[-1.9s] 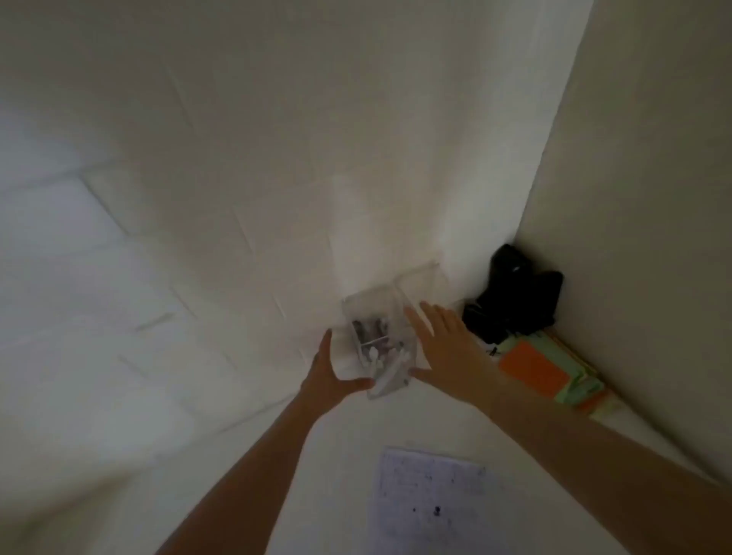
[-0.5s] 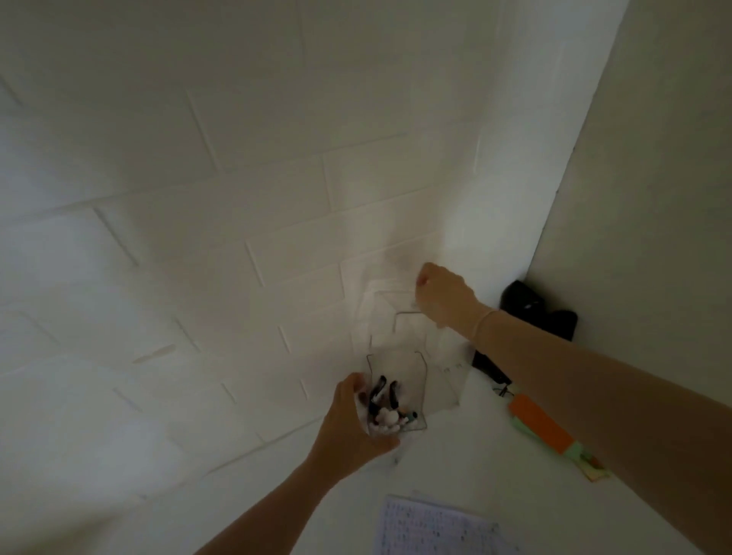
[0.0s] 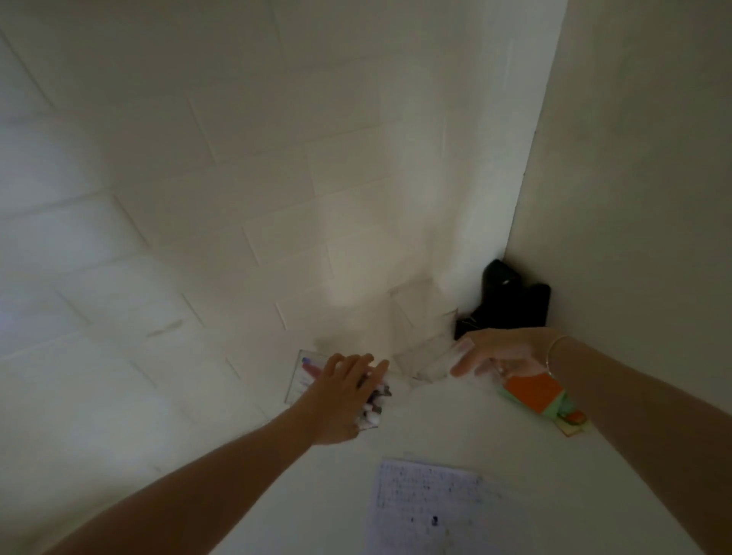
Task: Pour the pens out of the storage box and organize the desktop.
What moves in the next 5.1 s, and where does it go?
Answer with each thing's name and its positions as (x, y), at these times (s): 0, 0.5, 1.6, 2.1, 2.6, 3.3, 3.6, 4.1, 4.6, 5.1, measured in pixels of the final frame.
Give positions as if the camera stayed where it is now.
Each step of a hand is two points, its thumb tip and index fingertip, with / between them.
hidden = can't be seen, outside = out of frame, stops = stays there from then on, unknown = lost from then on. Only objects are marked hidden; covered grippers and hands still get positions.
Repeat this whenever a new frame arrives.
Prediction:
clear plastic storage box with hinged lid: (349, 387) (360, 392) (364, 379) (374, 380) (375, 354) (371, 355) (371, 358) (370, 353) (371, 359) (371, 359)
bunch of assorted pens: (364, 398) (389, 414) (436, 457) stops
sheet of paper with handwriting: (440, 511) (440, 511) (440, 511) (440, 511) (440, 511) (440, 511) (440, 511) (440, 511) (440, 511) outside
left hand: (357, 443)/(377, 367) (366, 432)/(400, 370) (376, 418)/(410, 380) (404, 400)/(381, 326) (386, 390)/(341, 322) (374, 382)/(345, 345) (378, 385)/(346, 352) (341, 385)/(331, 374) (402, 516)/(422, 532) outside
right hand: (454, 381)/(445, 358) (468, 409)/(447, 381) (480, 421)/(454, 377) (417, 368)/(424, 362) (389, 322)/(388, 329) (369, 319)/(371, 317) (370, 323)/(370, 321) (382, 307)/(392, 303) (440, 509)/(440, 539) outside

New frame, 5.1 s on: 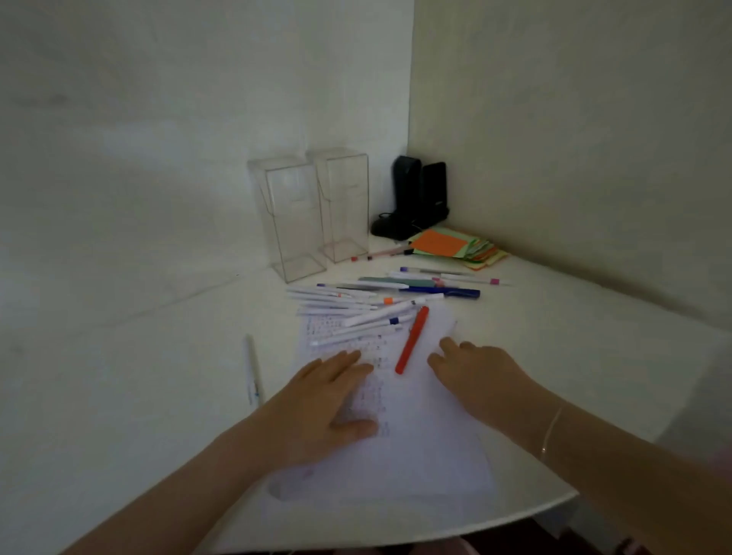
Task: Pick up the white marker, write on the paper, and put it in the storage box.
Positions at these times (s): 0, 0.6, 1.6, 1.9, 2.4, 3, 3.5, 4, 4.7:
slim white pen: (360, 335) hidden (354, 302) (384, 281) (402, 285) (441, 307) (434, 311) stops
left hand: (380, 423)/(375, 359) (387, 424)/(380, 358) (353, 302)/(371, 302) (351, 332)/(349, 326) (343, 374)/(353, 335) (379, 369)/(388, 330) (384, 366)/(381, 318) stops
right hand: (462, 380)/(442, 360) (384, 330)/(370, 321) (323, 295)/(343, 310) (380, 219)/(381, 266) (394, 232)/(386, 278) (389, 302)/(397, 305) (401, 312)/(399, 323) stops

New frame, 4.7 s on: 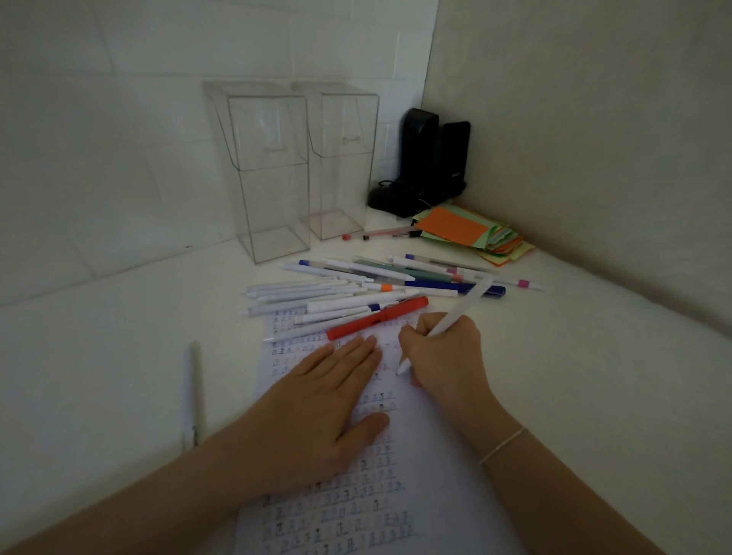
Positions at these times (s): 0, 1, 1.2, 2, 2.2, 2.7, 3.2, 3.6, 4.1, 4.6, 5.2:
clear plastic storage box with hinged lid: (268, 173) (268, 173) (268, 173) (268, 173) (268, 173) (266, 173) (275, 166) (291, 187) (291, 188) (293, 193) (297, 194)
slim white pen: (446, 323) (424, 320) (420, 325) (381, 150) (363, 174) (339, 155) (305, 141) (299, 196) (311, 226) stops
left hand: (391, 412)/(388, 334) (391, 360)/(397, 347) (384, 359)/(390, 344) (289, 181)/(272, 79) (277, 170)/(279, 72) (285, 145)/(301, 49) outside outside outside outside outside
right hand: (409, 329)/(411, 346) (463, 262)/(414, 322) (462, 268)/(432, 325) (381, 124)/(370, 136) (366, 150)/(370, 158) (343, 131)/(344, 134) (293, 136)/(296, 127) (295, 161)/(302, 157) (313, 162)/(303, 154) (322, 195)/(299, 183) (368, 227)/(354, 228)

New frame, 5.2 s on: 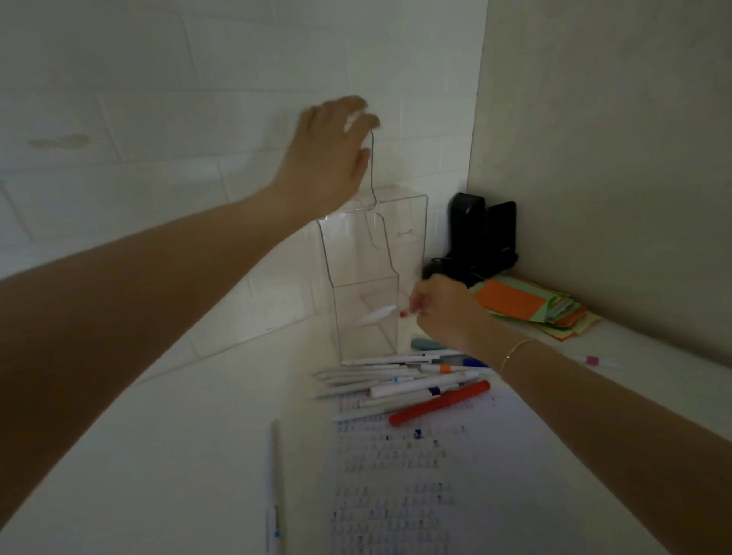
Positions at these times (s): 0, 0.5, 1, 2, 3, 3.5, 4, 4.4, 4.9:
thick white marker: (423, 383) (428, 382) (419, 328) (439, 364) (479, 321) (550, 404) (515, 405) stops
left hand: (363, 148)/(371, 119) (418, 383)/(416, 375) (404, 299)/(385, 298) (405, 328)/(416, 281) (428, 349)/(410, 344) (445, 432)/(462, 424) (443, 431)/(459, 424) (445, 432)/(459, 421) (448, 428)/(461, 416)
right hand: (424, 310)/(411, 312) (450, 373)/(430, 370) (445, 341)/(441, 333) (418, 353)/(406, 352) (438, 315)/(436, 322) (496, 405)/(508, 419) (475, 409)/(479, 427) stops

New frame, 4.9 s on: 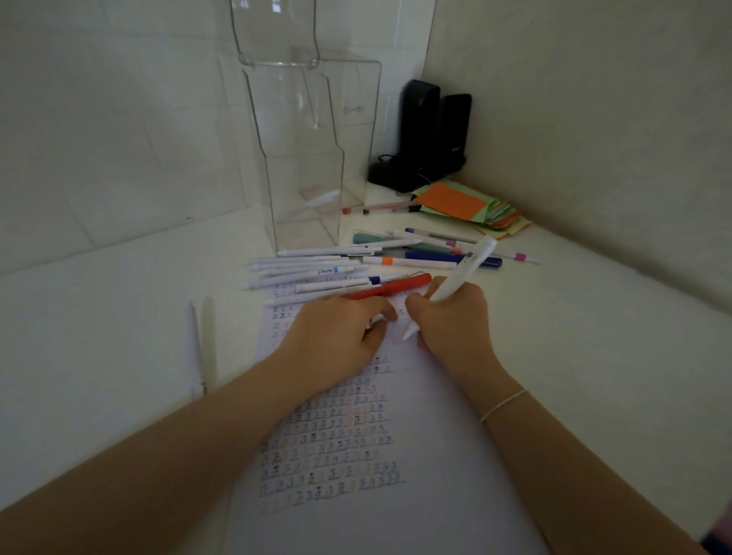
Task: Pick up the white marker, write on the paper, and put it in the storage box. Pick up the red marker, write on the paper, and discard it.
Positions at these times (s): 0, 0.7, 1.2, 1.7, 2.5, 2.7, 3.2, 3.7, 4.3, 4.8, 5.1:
thick white marker: (452, 285) (429, 302) (417, 291) (655, 275) outside outside hidden hidden hidden hidden hidden
red marker: (387, 288) (387, 288) (387, 288) (387, 288) (387, 288) (387, 288) (387, 288) (393, 287) (405, 267) (426, 253) (483, 234)
left hand: (388, 310)/(402, 300) (390, 316)/(380, 293) (380, 305)/(379, 281) (487, 300)/(484, 266) outside outside (663, 337)/(692, 337) (396, 294)/(385, 285) (378, 287)/(375, 242) (414, 267)/(393, 282) (394, 253)/(375, 271)
right hand: (414, 295)/(421, 306) (405, 284)/(408, 295) (410, 262)/(380, 289) (619, 241)/(606, 264) outside outside outside (424, 290)/(406, 271) (425, 266)/(418, 250) (398, 232)/(398, 257) (464, 205)/(442, 234)

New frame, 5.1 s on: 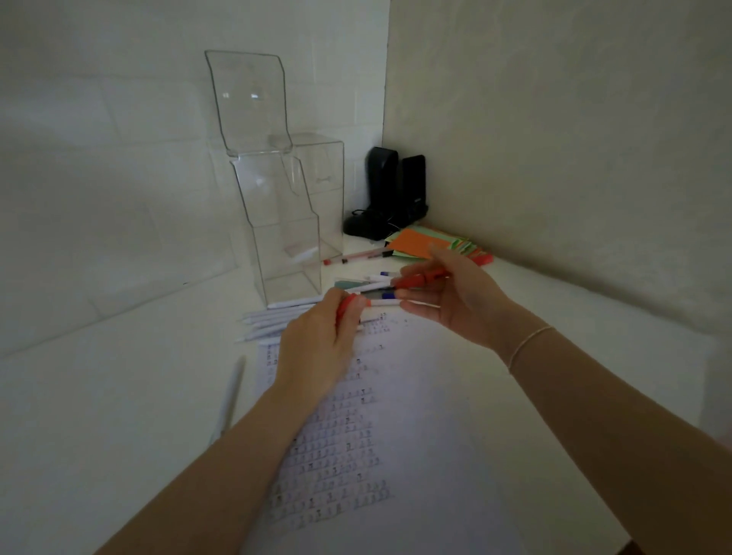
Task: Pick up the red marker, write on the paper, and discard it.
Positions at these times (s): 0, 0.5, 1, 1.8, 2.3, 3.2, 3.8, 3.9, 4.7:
red marker: (440, 272) (425, 309) (419, 320) (421, 322) (420, 321) (432, 321) (398, 328) (396, 333) (467, 290)
left hand: (363, 296)/(352, 314) (373, 336)/(340, 338) (374, 337)/(345, 333) (375, 338)/(345, 337) (375, 337)/(343, 337) (368, 329)/(349, 339) (371, 336)/(360, 337) (366, 339)/(361, 341) (426, 318)/(416, 285)
right hand: (418, 251)/(403, 276) (387, 324)/(396, 330) (379, 323)/(394, 340) (387, 334)/(393, 343) (388, 332)/(397, 341) (405, 303)/(393, 311) (391, 309)/(381, 318) (401, 298)/(377, 318) (474, 274)/(477, 286)

